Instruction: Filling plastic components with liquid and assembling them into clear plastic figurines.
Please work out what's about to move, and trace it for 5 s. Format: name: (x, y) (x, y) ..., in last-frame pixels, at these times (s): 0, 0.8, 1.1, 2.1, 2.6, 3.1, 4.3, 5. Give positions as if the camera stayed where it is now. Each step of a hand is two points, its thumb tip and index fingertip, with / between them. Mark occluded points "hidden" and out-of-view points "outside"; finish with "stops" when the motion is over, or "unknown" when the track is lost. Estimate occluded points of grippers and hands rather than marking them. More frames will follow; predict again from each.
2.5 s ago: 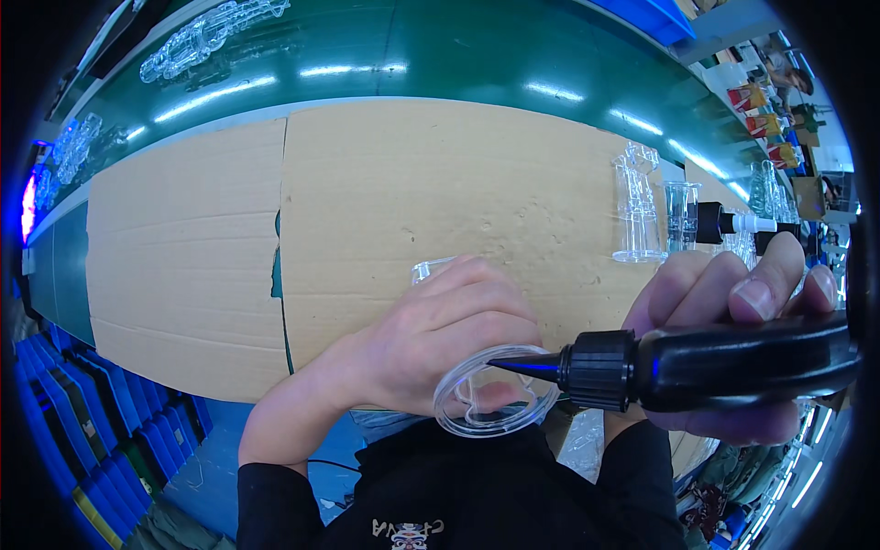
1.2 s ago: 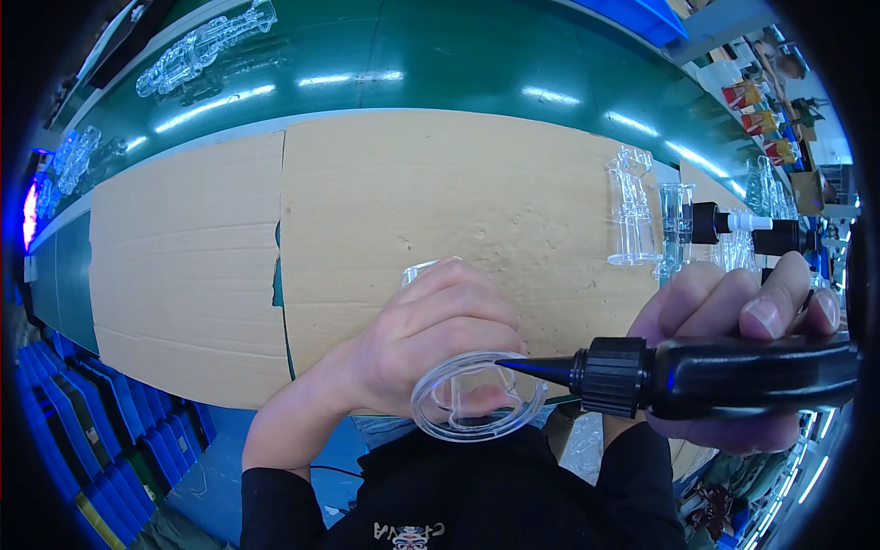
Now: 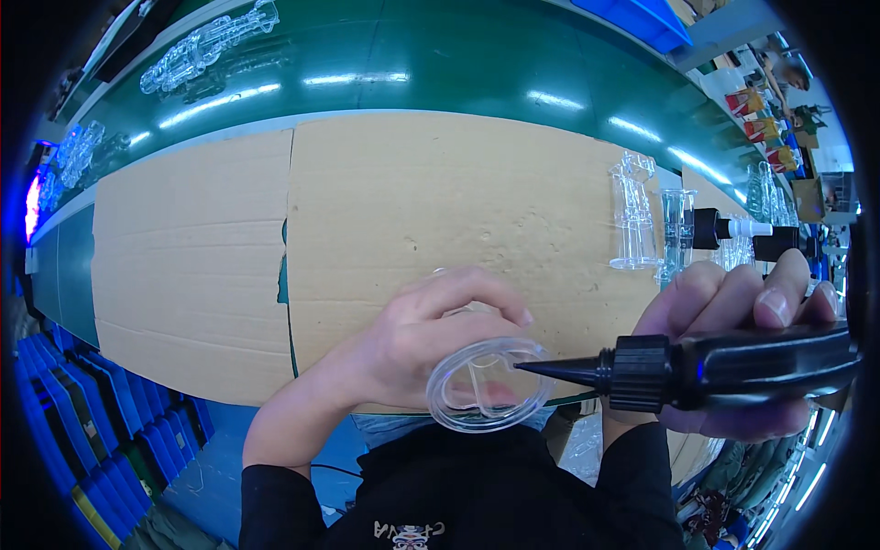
black glue bottle with pointed nozzle: (736, 368) (706, 367) (708, 368) (734, 368) (735, 365) (765, 250) (688, 292) (699, 304)
clear plastic figurine legs: (478, 368) (478, 379) (477, 379) (470, 375) (469, 375) (446, 348) (431, 276) (431, 272)
left hand: (511, 388)/(518, 346) (515, 390)/(521, 357) (515, 392)/(520, 357) (514, 381)/(518, 354) (511, 380)/(518, 351) (487, 365)/(490, 322) (459, 301)/(439, 224) (458, 296)/(434, 223)
right hand: (758, 467)/(829, 286) (750, 469)/(818, 291) (745, 474)/(816, 296) (772, 443)/(826, 269) (773, 449)/(829, 286) (814, 276)/(782, 183) (688, 306)/(678, 280) (699, 368)/(702, 358)

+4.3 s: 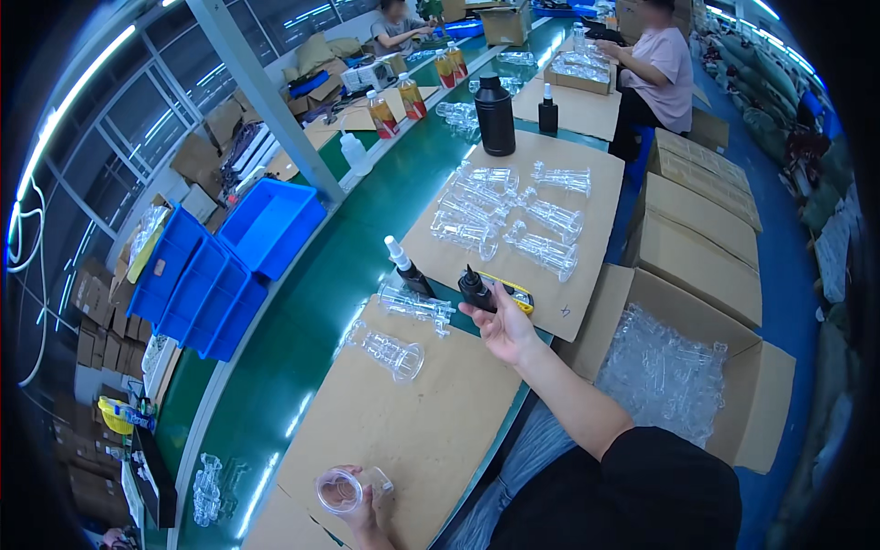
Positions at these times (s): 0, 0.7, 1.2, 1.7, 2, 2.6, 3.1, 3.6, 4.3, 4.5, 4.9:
clear plastic figurine legs: (352, 488) (350, 487) (353, 483) (348, 501) (344, 512) (338, 535) (375, 544) (397, 527) (422, 511) (423, 517) (393, 531)
clear plastic figurine torso with arms: (458, 118) (458, 118) (458, 118) (463, 116) (456, 119) (282, 191) (333, 428) (349, 434) (456, 410) (470, 402) (478, 403)
left hand: (372, 484)/(334, 469) (370, 483)/(331, 471) (371, 478)/(332, 467) (357, 492)/(336, 494) (326, 499)/(311, 504) (353, 522)/(315, 529) (405, 533)/(355, 536) (424, 508)/(368, 516) (450, 507)/(393, 498) (444, 505)/(384, 502) (433, 531)/(378, 511)
right hand: (501, 282)/(480, 285) (552, 289)/(546, 282) (527, 276)/(520, 265) (455, 132)/(460, 127) (466, 124)/(465, 119) (340, 154)/(329, 141) (364, 433)/(356, 420) (318, 412)/(318, 380) (497, 365)/(401, 312) (515, 363)/(409, 303) (534, 384)/(437, 305)

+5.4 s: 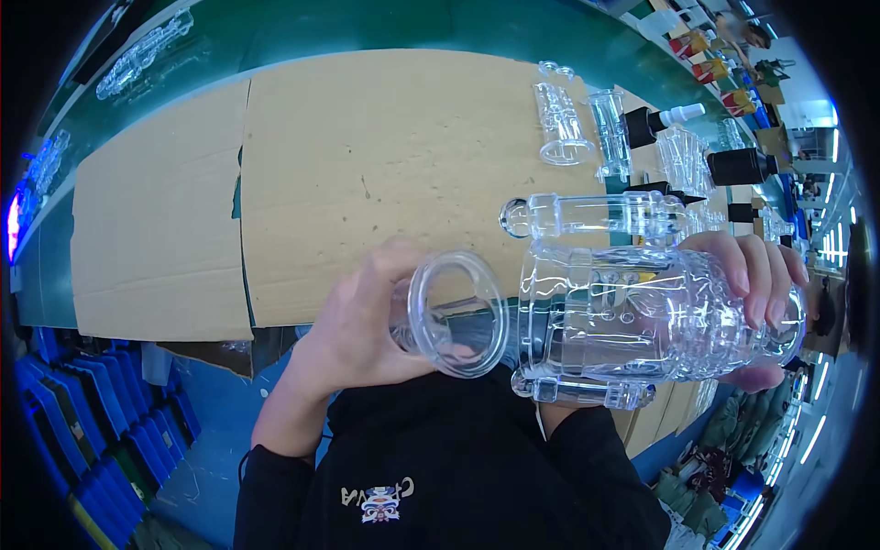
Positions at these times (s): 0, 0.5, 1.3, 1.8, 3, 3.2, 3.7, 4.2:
clear plastic figurine legs: (447, 315) (446, 322) (447, 328) (453, 335) (455, 361) (471, 362) (490, 329) (539, 337)
clear plastic figurine torso with arms: (646, 311) (611, 317) (612, 324) (614, 333) (423, 201) (426, 208) (580, 221) (635, 236)
left hand: (460, 334)/(444, 248) (457, 329)/(461, 262) (461, 329)/(468, 268) (479, 346)/(482, 276) (401, 358)/(470, 276) (408, 377)/(469, 291) (481, 322)/(466, 251) (489, 316)/(484, 257)
right hand: (758, 414)/(800, 292) (746, 417)/(788, 287) (739, 425)/(783, 304) (746, 443)/(794, 290) (457, 1)/outside (419, 24)/outside (698, 160)/(632, 69) (757, 210)/(742, 93)

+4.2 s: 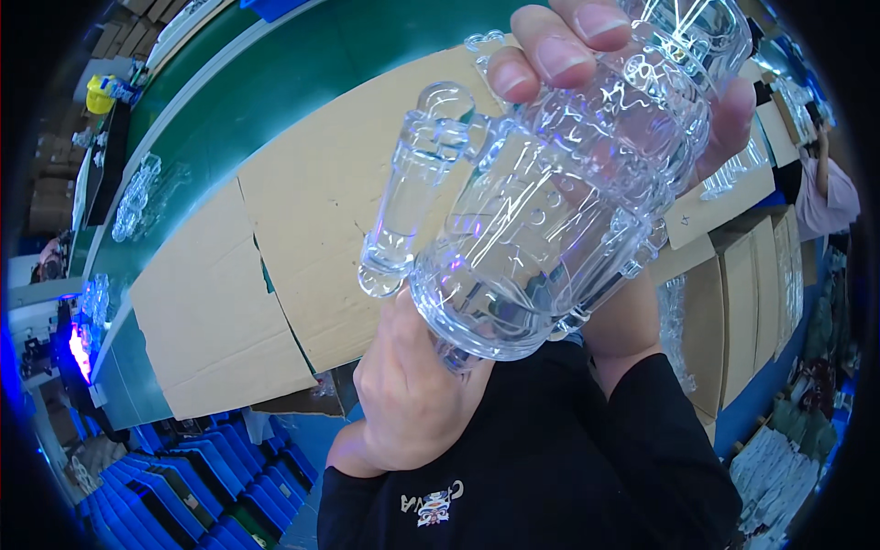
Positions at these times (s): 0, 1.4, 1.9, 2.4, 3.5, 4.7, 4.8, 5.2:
clear plastic figurine legs: (461, 351) (465, 353) (477, 344) (476, 354) (400, 110) (325, 39) stops
clear plastic figurine torso with arms: (557, 192) (510, 161) (527, 172) (523, 175) outside (258, 93) stops
left hand: (478, 320)/(426, 274) (510, 361)/(459, 272) (514, 332)/(461, 259) (515, 350)/(464, 272) (346, 172)/(327, 144) (320, 171)/(320, 157) (332, 175)/(330, 157) (419, 167)/(423, 142)
right hand: (720, 72)/outside outside (571, 0)/outside outside outside (576, 157)/(583, 125) (637, 198)/(647, 180) (716, 196)/(736, 170)

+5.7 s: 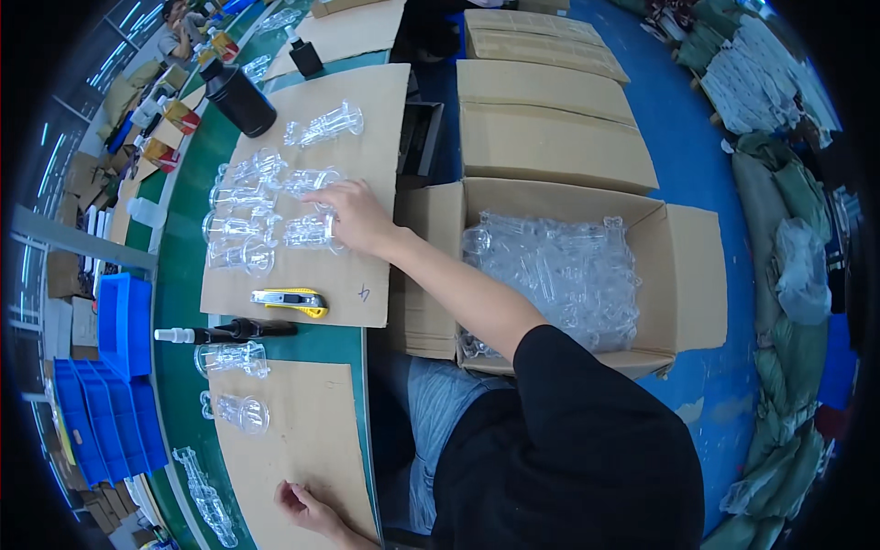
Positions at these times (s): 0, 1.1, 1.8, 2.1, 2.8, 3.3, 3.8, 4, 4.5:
pair of clear plastic figurine legs: (316, 209) (272, 493) (266, 471) (269, 461) (234, 458) (239, 446) stops
pair of clear plastic figurine legs: (242, 241) (242, 241) (242, 241) (238, 239) (244, 407) (263, 522) (271, 504) stops
bunch of clear plastic figurine legs: (249, 186) (249, 186) (249, 186) (249, 186) (249, 186) (249, 186) (249, 186) (238, 184) (278, 165)
left hand: (293, 488)/(285, 482) (295, 532)/(267, 496) (282, 501)/(248, 493) (302, 478)/(253, 477) (279, 457)/(239, 455) (283, 533)/(272, 523) (266, 524)/(268, 518) (271, 532)/(274, 525) (266, 538)/(261, 526)
right hand: (338, 218)/(310, 200) (252, 467)/(249, 483) (234, 398)/(228, 406) (252, 263)/(245, 235) (288, 470)/(250, 436) (265, 533)/(271, 518) (293, 506)/(293, 502) (218, 241)/(224, 217) (267, 193)/(269, 167)

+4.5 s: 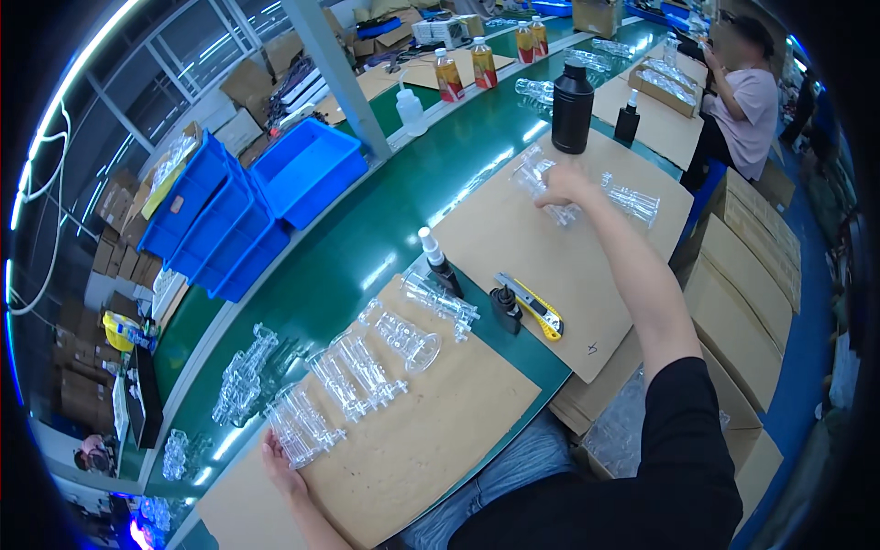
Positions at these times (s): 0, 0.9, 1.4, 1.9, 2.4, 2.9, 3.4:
bunch of clear plastic figurine legs: (547, 186) (272, 475) (270, 453) (266, 455) stops
clear plastic figurine legs: (631, 201) (631, 201) (631, 201) (633, 195) (653, 226) (398, 487) (350, 460)
left hand: (270, 444)/(274, 430) (273, 493)/(267, 482) (263, 477)/(252, 465) (248, 484)/(245, 468) outside/(287, 508) (428, 504)/(394, 457) (360, 469)/(340, 436)
right hand: (542, 205)/(552, 186) (268, 486)/(280, 481) (275, 444)/(273, 414) (647, 216)/(655, 210) (677, 222)/(676, 215) (534, 397)/(532, 349) (527, 299)/(514, 295)

